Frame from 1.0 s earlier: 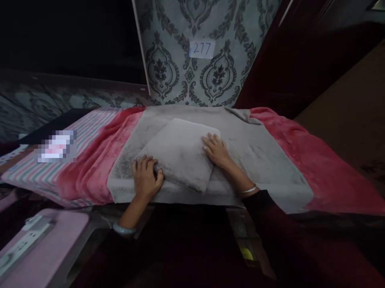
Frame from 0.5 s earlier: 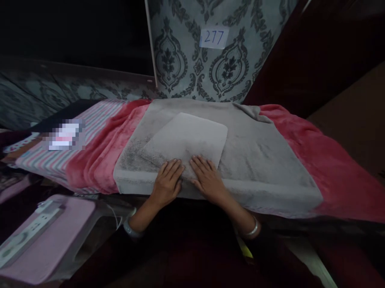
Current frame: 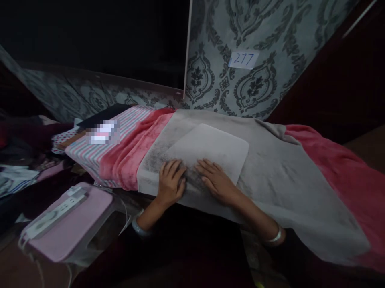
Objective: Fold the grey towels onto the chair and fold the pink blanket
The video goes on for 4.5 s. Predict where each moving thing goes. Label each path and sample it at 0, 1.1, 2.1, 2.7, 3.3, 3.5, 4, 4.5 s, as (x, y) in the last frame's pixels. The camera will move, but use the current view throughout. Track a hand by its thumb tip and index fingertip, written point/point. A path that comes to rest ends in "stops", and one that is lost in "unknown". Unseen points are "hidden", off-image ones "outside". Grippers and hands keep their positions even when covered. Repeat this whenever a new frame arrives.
left hand: (183, 179)/(188, 170) (177, 179)/(182, 171) (177, 177)/(182, 169) (178, 176)/(182, 169) (186, 179)/(187, 167) (187, 177)/(192, 165) (167, 159)/(172, 147) (173, 154)/(171, 150)
right hand: (201, 178)/(192, 166) (176, 150)/(174, 142) (212, 172)/(208, 160) (232, 197)/(225, 173) (219, 191)/(211, 178) stops

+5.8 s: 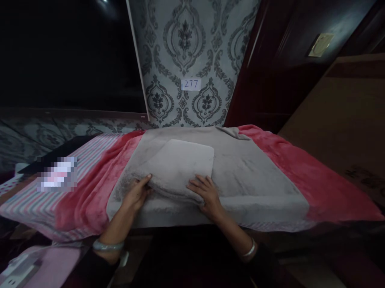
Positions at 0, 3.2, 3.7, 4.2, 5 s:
folded grey towel: (179, 169) (178, 163) (171, 174) (178, 170) (177, 168)
left hand: (153, 176)/(149, 171) (154, 139)/(153, 136) (158, 147)/(155, 146) (170, 136)/(167, 131) (154, 171)/(146, 160)
right hand: (199, 202)/(184, 187) (216, 159)/(216, 156) (198, 175)/(201, 174) (197, 182)/(204, 178) (210, 167)/(208, 161)

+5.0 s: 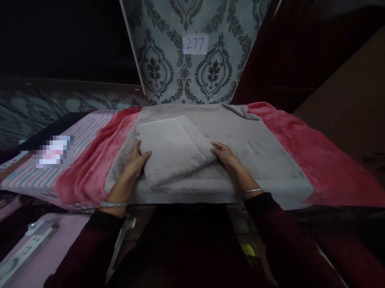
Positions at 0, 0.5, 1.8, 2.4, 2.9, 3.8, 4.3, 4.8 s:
right hand: (210, 149)/(209, 143) (205, 148)/(205, 140) (191, 163)/(186, 155) (195, 172)/(188, 162) (197, 172)/(188, 164) (201, 170)/(185, 164) (202, 169)/(191, 161) (217, 169)/(210, 157)

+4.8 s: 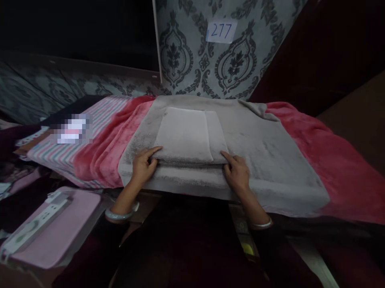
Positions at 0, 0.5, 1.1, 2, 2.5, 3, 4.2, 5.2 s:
left hand: (153, 159)/(161, 148) (153, 160)/(160, 152) (152, 161)/(159, 152) (186, 165)/(191, 151) (186, 164)/(191, 152) (187, 163)/(194, 157) (186, 166)/(189, 159) (191, 168)/(206, 160)
right hand: (227, 164)/(221, 152) (227, 166)/(220, 155) (228, 166)/(220, 156) (194, 166)/(194, 152) (187, 148)/(181, 140) (178, 139)/(171, 130) (171, 117)/(167, 112) (197, 129)/(193, 121)

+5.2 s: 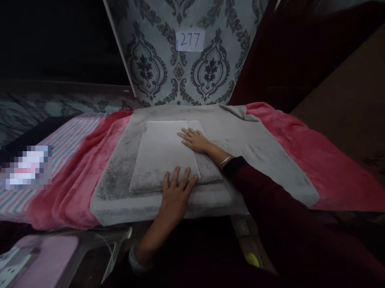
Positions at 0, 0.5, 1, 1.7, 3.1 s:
folded grey towel: (174, 153) (174, 153) (174, 153) (174, 155) (155, 120)
left hand: (181, 189)/(195, 177) (183, 187)/(197, 177) (194, 188)/(195, 172) (195, 178)/(197, 172) (153, 171)/(146, 164)
right hand: (182, 142)/(177, 134) (201, 153)/(197, 144) (212, 169)/(211, 156) (215, 172)/(214, 156) (175, 104)/(169, 103)

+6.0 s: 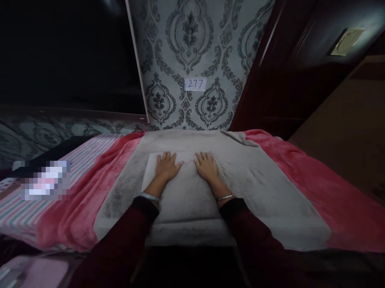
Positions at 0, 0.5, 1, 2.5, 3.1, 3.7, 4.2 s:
folded grey towel: (185, 183) (185, 183) (185, 183) (185, 183) (185, 183) (186, 188) (187, 192)
left hand: (181, 162)/(175, 154) (160, 161)/(155, 154) (172, 173)/(169, 161) unknown
right hand: (195, 160)/(195, 154) (196, 161)/(196, 155) (202, 172)/(204, 162) (202, 155)/(204, 151) (204, 171)/(208, 162) (216, 168)/(216, 167) unknown

